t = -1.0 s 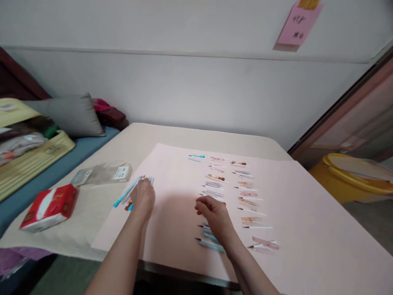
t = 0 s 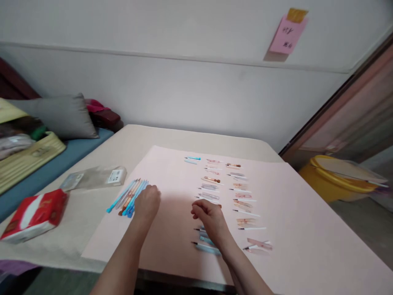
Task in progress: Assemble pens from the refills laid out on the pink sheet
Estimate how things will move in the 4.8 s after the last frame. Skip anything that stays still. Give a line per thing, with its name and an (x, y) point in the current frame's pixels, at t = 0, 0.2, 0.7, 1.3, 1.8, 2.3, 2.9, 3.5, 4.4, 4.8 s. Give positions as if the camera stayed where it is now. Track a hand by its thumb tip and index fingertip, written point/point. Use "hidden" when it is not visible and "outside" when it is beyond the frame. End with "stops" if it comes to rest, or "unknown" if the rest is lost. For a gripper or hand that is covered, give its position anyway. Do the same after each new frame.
light blue pen barrel: (191, 162) (191, 162) (191, 162) (185, 160) (171, 188) (171, 186) (170, 187) (170, 186) (172, 188) (174, 188)
white pen refill: (192, 159) (192, 159) (192, 159) (192, 159) (192, 159) (191, 159) (191, 164) (189, 179) (188, 198) (186, 196)
left hand: (159, 193)/(160, 195) (168, 190)/(168, 192) (174, 186)/(174, 184) (169, 185)/(168, 182) (170, 186)/(169, 186) (167, 184)/(166, 184) (166, 184)/(165, 184) (167, 185)/(166, 185) (169, 185)/(168, 185) (173, 185)/(172, 186)
right hand: (195, 205)/(192, 208) (195, 204)/(192, 207) (189, 182)/(189, 186) (191, 164)/(190, 165) (176, 187)/(174, 189) (195, 164)/(195, 163) (193, 169)/(194, 166) (198, 183)/(197, 187) (195, 199)/(192, 205) (191, 199)/(189, 202)

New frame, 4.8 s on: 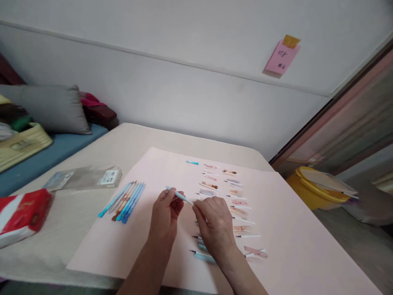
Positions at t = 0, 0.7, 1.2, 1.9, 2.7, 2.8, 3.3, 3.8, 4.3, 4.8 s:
light blue pen barrel: (177, 193) (183, 196) (182, 200) (169, 190) (156, 191) (155, 190) (153, 188) (151, 186) (169, 191) (177, 195)
white pen refill: (189, 202) (194, 203) (191, 203) (175, 188) (163, 187) (162, 187) hidden hidden hidden hidden
turquoise pen top: (193, 162) (193, 162) (193, 162) (190, 161) (174, 183) (173, 184) (169, 187) (169, 187) (185, 200) (199, 211)
left hand: (177, 190)/(175, 191) (186, 193)/(187, 197) (181, 197)/(179, 197) (165, 188)/(164, 189) (154, 190)/(153, 189) (154, 189)/(152, 189) (153, 186)/(152, 187) (153, 183)/(154, 184) (172, 187)/(173, 191) (179, 191)/(180, 194)
right hand: (197, 206)/(193, 209) (197, 205)/(200, 207) (190, 204)/(194, 207) (192, 162)/(192, 164) (186, 179)/(181, 183) (186, 179)/(179, 184) (179, 186)/(175, 191) (179, 188)/(175, 191) (194, 203)/(190, 205) (196, 211)/(199, 215)

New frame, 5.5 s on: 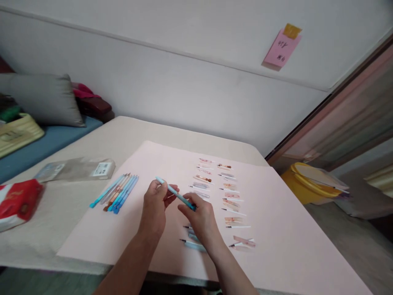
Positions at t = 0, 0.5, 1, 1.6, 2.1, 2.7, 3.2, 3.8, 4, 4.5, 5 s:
turquoise pen top: (186, 202) (187, 203) (185, 202) (179, 203) (178, 202) (179, 202) (182, 209) (180, 204) (178, 204) (176, 208) (169, 213)
left hand: (167, 182)/(169, 185) (168, 182)/(170, 185) (168, 182)/(170, 184) (170, 183)/(168, 186) (169, 183)/(167, 180) (170, 184)/(166, 178) (171, 183)/(167, 176) (170, 182)/(170, 187) (168, 181)/(168, 185) (172, 185)/(174, 188) (176, 187)/(176, 192)
right hand: (184, 204)/(184, 204) (185, 202)/(186, 206) (182, 203)/(183, 203) (182, 203)/(181, 213) (181, 202)/(180, 213) (182, 201)/(179, 213) (182, 201)/(178, 212) (188, 198)/(178, 201) (181, 216)/(178, 199) (176, 223)/(177, 203) (187, 198)/(187, 198)

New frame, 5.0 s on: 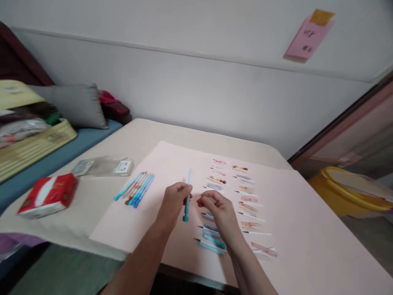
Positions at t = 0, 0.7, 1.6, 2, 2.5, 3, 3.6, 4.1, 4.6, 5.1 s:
light blue pen barrel: (189, 182) (155, 180) stops
turquoise pen top: (187, 210) hidden (143, 200) stops
left hand: (191, 186)/(192, 191) (153, 185)/(151, 186) (189, 208)/(188, 205) (163, 204)/(165, 203) (161, 202)/(161, 203) (173, 186)/(171, 183) (177, 182)/(177, 183) (173, 197)/(177, 195) (144, 212)/(150, 213) (165, 197)/(165, 199)
right hand: (203, 197)/(202, 197) (211, 188)/(208, 192) (242, 183)/(239, 185) (250, 186)/(248, 187) (246, 186)/(244, 188) (232, 187)/(230, 189) (232, 187)/(229, 190) stops

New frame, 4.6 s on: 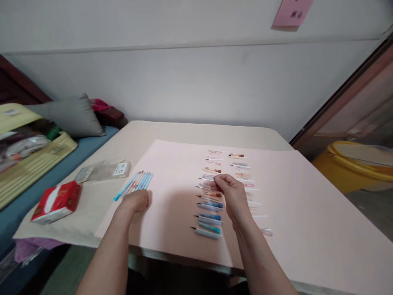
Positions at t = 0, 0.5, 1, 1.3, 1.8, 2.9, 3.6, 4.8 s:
light blue pen barrel: (207, 234) (207, 234) (207, 234) (207, 234) (207, 234) (207, 234) (207, 234) (195, 240)
left hand: (141, 208)/(146, 208) (159, 192)/(160, 194) (128, 178)/(127, 174) (122, 172)/(120, 171) (198, 194)/(203, 193) (196, 224)/(197, 226) (199, 230)/(199, 232) (202, 245)/(202, 245)
right hand: (216, 176)/(216, 180) (215, 176)/(214, 180) (213, 177)/(212, 181) (211, 178)/(210, 183) (195, 196)/(190, 182) (227, 200)/(227, 203) (222, 245)/(221, 246) (204, 250)/(203, 246)

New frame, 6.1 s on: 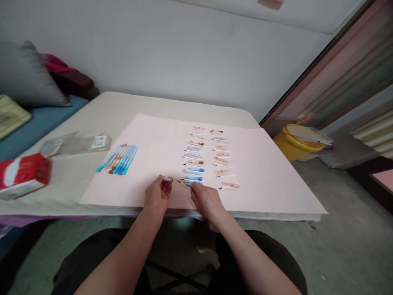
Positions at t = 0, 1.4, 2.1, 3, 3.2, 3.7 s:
light blue pen barrel: (167, 179) (177, 179) (176, 180) (176, 181) (175, 180) (165, 175)
white pen refill: (185, 185) (188, 186) (187, 187) (186, 185) (186, 185) (177, 178)
left hand: (163, 176)/(164, 177) (179, 175)/(179, 179) (180, 177)/(180, 181) (181, 180)/(180, 181) (180, 179)/(178, 180) (169, 174)/(168, 174)
right hand: (193, 190)/(193, 190) (192, 188)/(191, 191) (190, 187)/(191, 190) (189, 185)/(192, 188) (193, 189)/(191, 186) (210, 182)/(206, 182)

